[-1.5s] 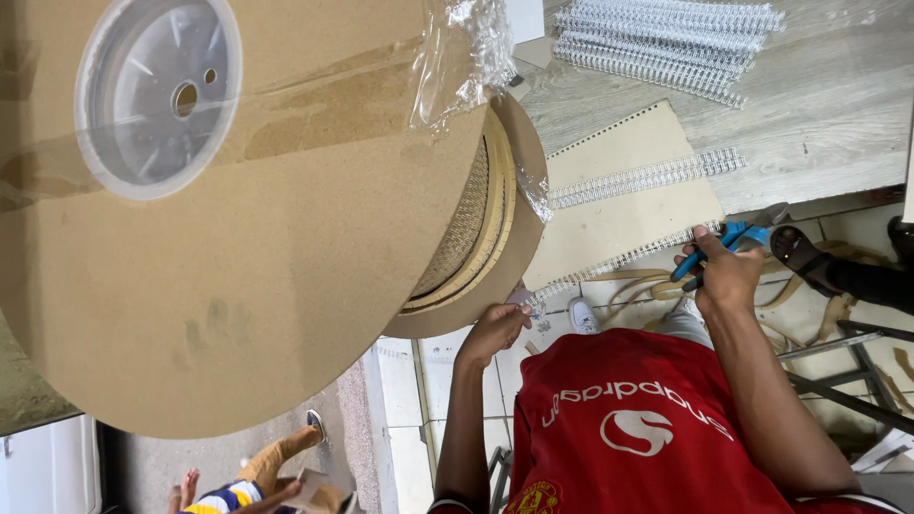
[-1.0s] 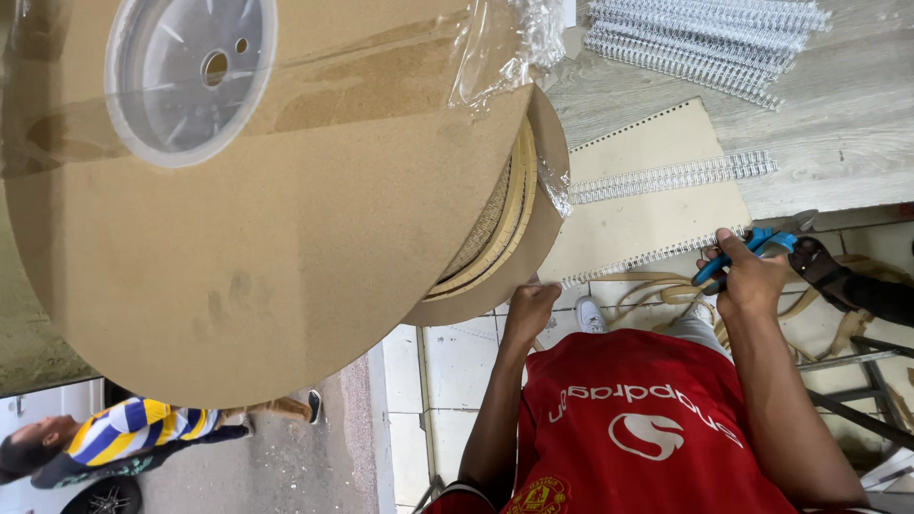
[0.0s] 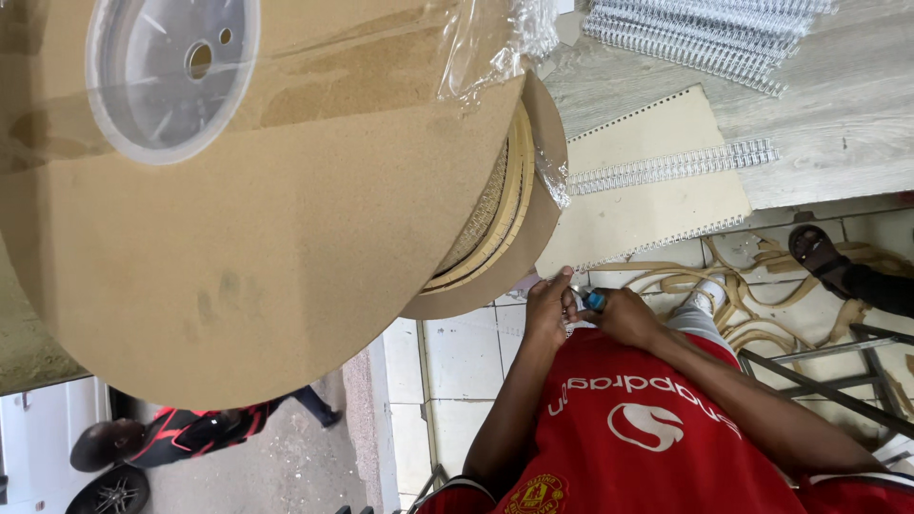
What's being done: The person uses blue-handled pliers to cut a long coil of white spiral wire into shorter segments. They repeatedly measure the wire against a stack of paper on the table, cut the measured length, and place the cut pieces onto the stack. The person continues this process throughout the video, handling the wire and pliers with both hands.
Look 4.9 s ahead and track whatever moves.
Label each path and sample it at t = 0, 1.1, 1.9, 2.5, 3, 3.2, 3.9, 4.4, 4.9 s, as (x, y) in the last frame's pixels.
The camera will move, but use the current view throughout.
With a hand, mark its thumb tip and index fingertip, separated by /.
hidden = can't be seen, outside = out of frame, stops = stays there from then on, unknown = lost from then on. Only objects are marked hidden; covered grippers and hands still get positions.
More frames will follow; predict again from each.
blue-handled pliers: (591, 300) (750, 241) (687, 274) (676, 264) (737, 245) (768, 239) (750, 238) (670, 273) (585, 294)
long white spiral wire coil: (643, 248) (557, 311) (640, 281) (560, 300) (597, 271) (613, 267) (622, 256) stops
left hand: (570, 268)/(569, 287) (566, 277)/(568, 277) (623, 257)/(635, 270) (483, 344)/(469, 334) (492, 337)/(479, 334) (517, 312)/(507, 306) (542, 277)/(522, 286) (558, 272)/(533, 293) (560, 267)/(535, 286)
right hand: (585, 313)/(591, 311) (732, 216)/(734, 225) (658, 283)/(659, 280) (637, 275)/(645, 270) (693, 239)/(705, 247) (731, 226)/(749, 237) (722, 223)/(743, 231) (648, 276)/(648, 278) (582, 305)/(583, 290)

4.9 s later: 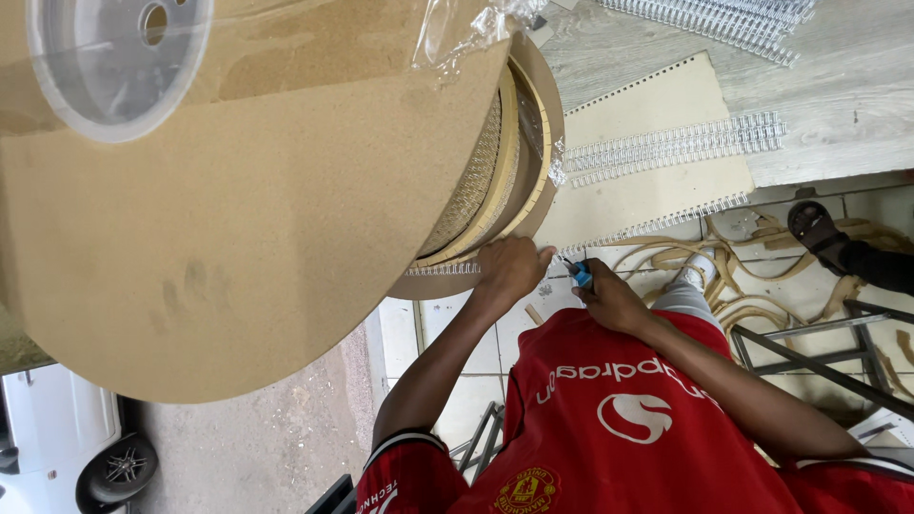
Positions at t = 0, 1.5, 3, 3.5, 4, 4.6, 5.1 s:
blue-handled pliers: (580, 274) (741, 231) (892, 102) (862, 97) (850, 91) (794, 113) hidden
small bunch of white spiral wire segments: (674, 147) (674, 147) (685, 146) (671, 39) outside hidden hidden
left hand: (554, 248)/(528, 267) (564, 252)/(567, 257) (686, 152)/(677, 152) (650, 13)/(646, 10) outside/(627, 11) (606, 139)/(623, 126) (360, 309)/(356, 308)
right hand: (577, 286)/(578, 270) (725, 201)/(717, 214) (859, 119)/(883, 115) (839, 123)/(913, 76) (832, 121)/(895, 68) (790, 126)/(818, 81) (551, 214)/(548, 212)

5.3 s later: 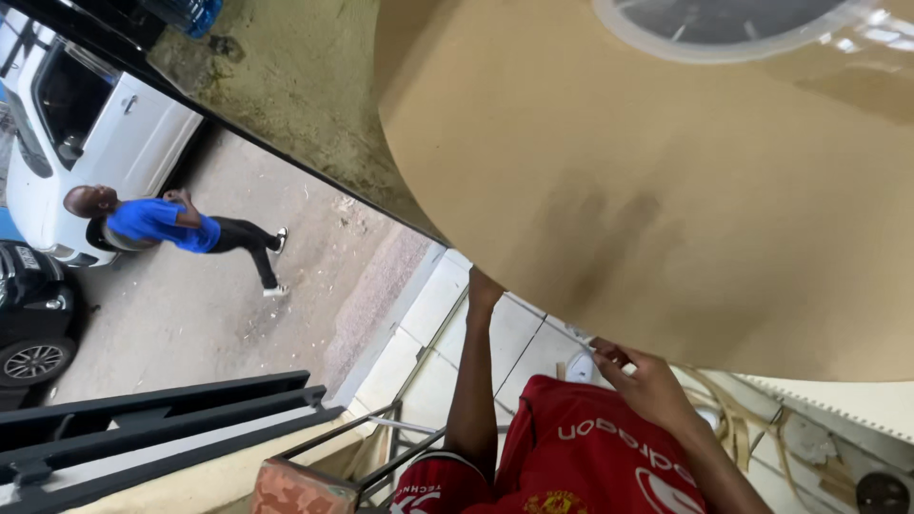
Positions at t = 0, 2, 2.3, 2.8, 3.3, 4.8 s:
blue-handled pliers: hidden outside outside outside outside (699, 397)
long white spiral wire coil: hidden outside (892, 510) (837, 446) (780, 407) (801, 399)
right hand: (599, 356)/(595, 355) outside outside/(890, 508) (891, 451)/(894, 452) (898, 436)/outside (696, 421)/(699, 400)

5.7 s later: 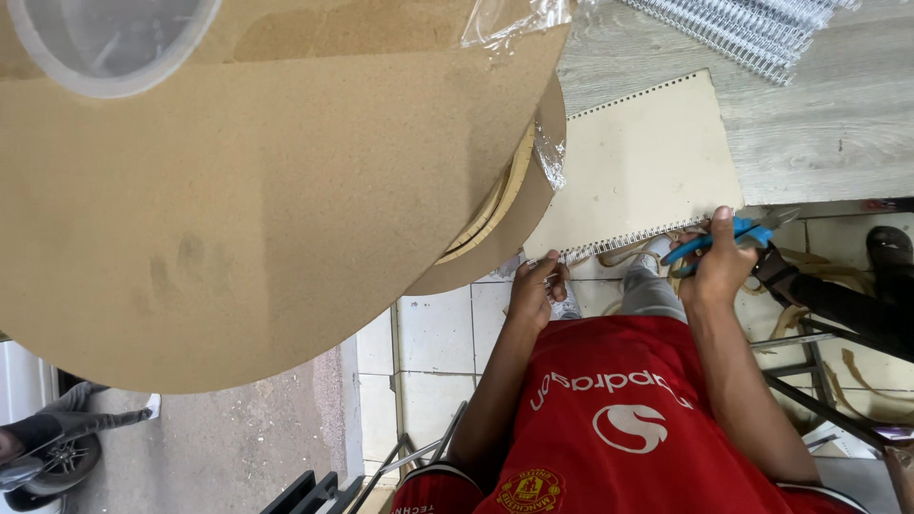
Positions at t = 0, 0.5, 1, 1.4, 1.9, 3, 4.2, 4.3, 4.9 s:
blue-handled pliers: (731, 240) (734, 260) (731, 263) (733, 250) (783, 246) (735, 251) (733, 253) (736, 256) (571, 277)
long white spiral wire coil: (560, 297) (541, 293) (541, 292) (546, 286) (572, 275) (620, 256) (620, 247) (624, 245) (631, 243)
white spiral wire segment: (633, 243) (632, 256) (634, 249) (640, 243) (683, 227) (749, 89) stops
left hand: (556, 252)/(560, 265) (545, 254)/(547, 263) (548, 250)/(553, 259) (554, 250)/(552, 261) (592, 243)/(595, 231) (530, 297)/(522, 315) (539, 256)/(516, 286) (542, 255)/(518, 287) (540, 260)/(550, 263)
right hand: (717, 211)/(710, 224) (708, 237)/(708, 247) (722, 234)/(714, 244) (722, 228)/(724, 238) (778, 219)/(770, 227) (706, 231)/(716, 244) (706, 230)/(713, 245) (712, 231)/(722, 249) (576, 294)/(574, 275)

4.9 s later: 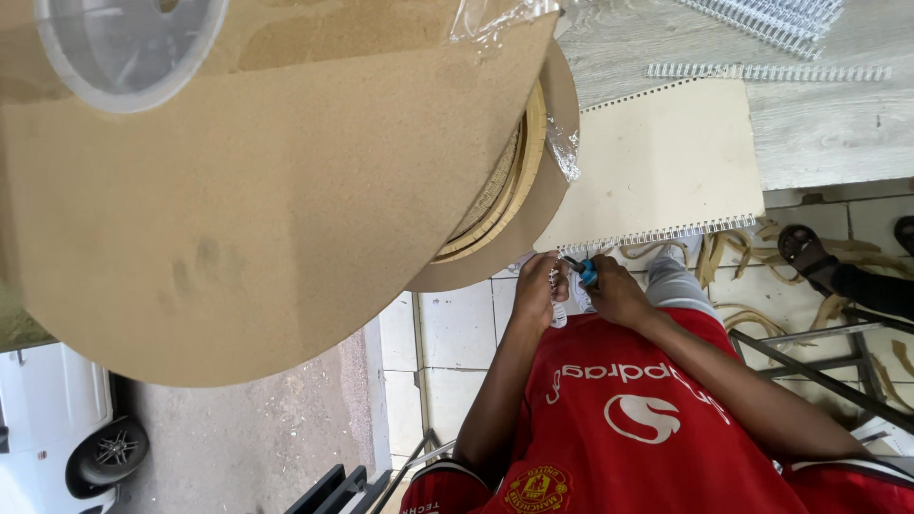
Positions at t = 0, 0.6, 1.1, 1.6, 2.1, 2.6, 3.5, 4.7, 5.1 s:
blue-handled pliers: (586, 271) (577, 271) (729, 254) (745, 239) (746, 239) (783, 254) (653, 277) (764, 234) (766, 236)
long white spiral wire coil: (646, 236) (554, 291) (556, 294) (552, 295) (557, 294) (558, 278) (632, 265) (640, 234) (641, 234)
white spiral wire segment: hidden (657, 238) (653, 237) (652, 234) (655, 232) (672, 249) (758, 73) stops
left hand: (552, 256)/(563, 259) (557, 251)/(560, 263) (564, 245)/(564, 255) (561, 250)/(559, 255) (566, 254)/(569, 254) (583, 261)/(590, 254) (641, 224)/(644, 251) (543, 256)/(519, 282) (546, 258)/(537, 287)
right hand: (591, 288)/(589, 270) (571, 280)/(579, 280) (713, 228)/(703, 243) (737, 208)/(727, 224) (743, 208)/(729, 223) (768, 223)/(760, 235) (621, 298)/(630, 295) (737, 211)/(759, 222) (739, 210)/(768, 226)

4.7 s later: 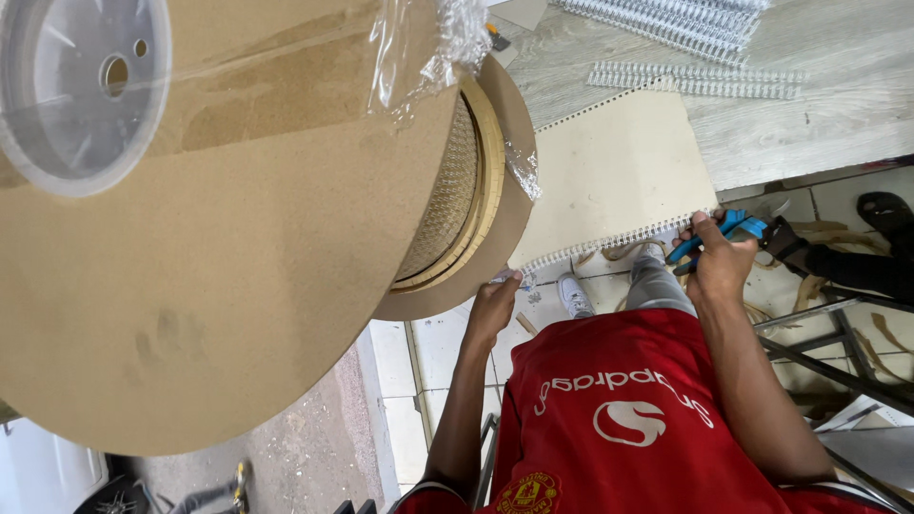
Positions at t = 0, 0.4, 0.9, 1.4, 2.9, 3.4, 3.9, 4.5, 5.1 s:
blue-handled pliers: (723, 233) (725, 234) (661, 263) (558, 279) (789, 215) (645, 267) (722, 232) (714, 237) (586, 283)
long white spiral wire coil: (607, 244) (607, 244) (607, 243) (609, 243) (555, 220) (602, 276) (602, 259) (603, 247) (611, 245)
white spiral wire segment: hidden hidden hidden hidden (658, 167) (661, 131) stops
left hand: (518, 274)/(497, 302) (520, 276)/(515, 306) (528, 270)/(536, 289) (523, 266)/(536, 279) (585, 207)/(559, 166) (608, 283)/(610, 291) (504, 310)/(485, 318) (521, 275)/(499, 299) (529, 274)/(527, 303)
right hand: (695, 213)/(717, 222) (697, 212)/(726, 224) (641, 259)/(654, 253) (559, 294)/(560, 275) (770, 194)/(758, 192) (619, 268)/(620, 273) (689, 211)/(713, 229) (689, 213)/(703, 233) (581, 294)/(584, 278)

